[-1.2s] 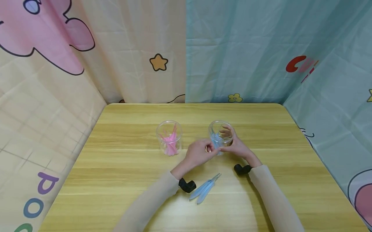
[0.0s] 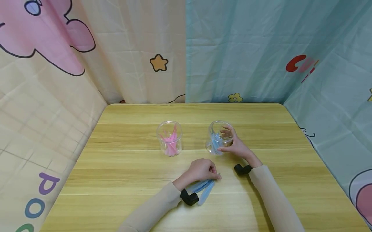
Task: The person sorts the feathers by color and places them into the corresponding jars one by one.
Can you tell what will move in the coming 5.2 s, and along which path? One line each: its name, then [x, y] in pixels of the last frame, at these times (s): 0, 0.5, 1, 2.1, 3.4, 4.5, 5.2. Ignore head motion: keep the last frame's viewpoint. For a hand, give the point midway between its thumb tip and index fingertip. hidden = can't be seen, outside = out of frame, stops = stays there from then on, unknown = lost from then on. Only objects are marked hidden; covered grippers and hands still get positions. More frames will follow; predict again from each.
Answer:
light blue feather: [201, 187] [203, 175] [217, 138] hidden hidden hidden hidden
blue feather: [203, 187] [203, 187] [203, 187] [203, 187] [205, 184] [222, 128] hidden
left hand: [217, 179] [218, 163] [220, 116] [213, 138] [215, 178] [213, 110] [210, 123]

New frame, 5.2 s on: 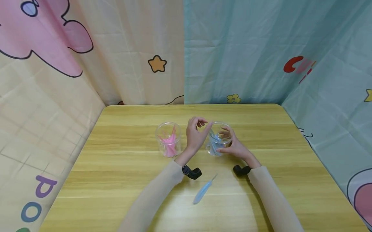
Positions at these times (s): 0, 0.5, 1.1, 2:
light blue feather: [203, 191] [203, 191] [206, 180] [211, 161]
left hand: [209, 124] [217, 172] [214, 178] [219, 143]

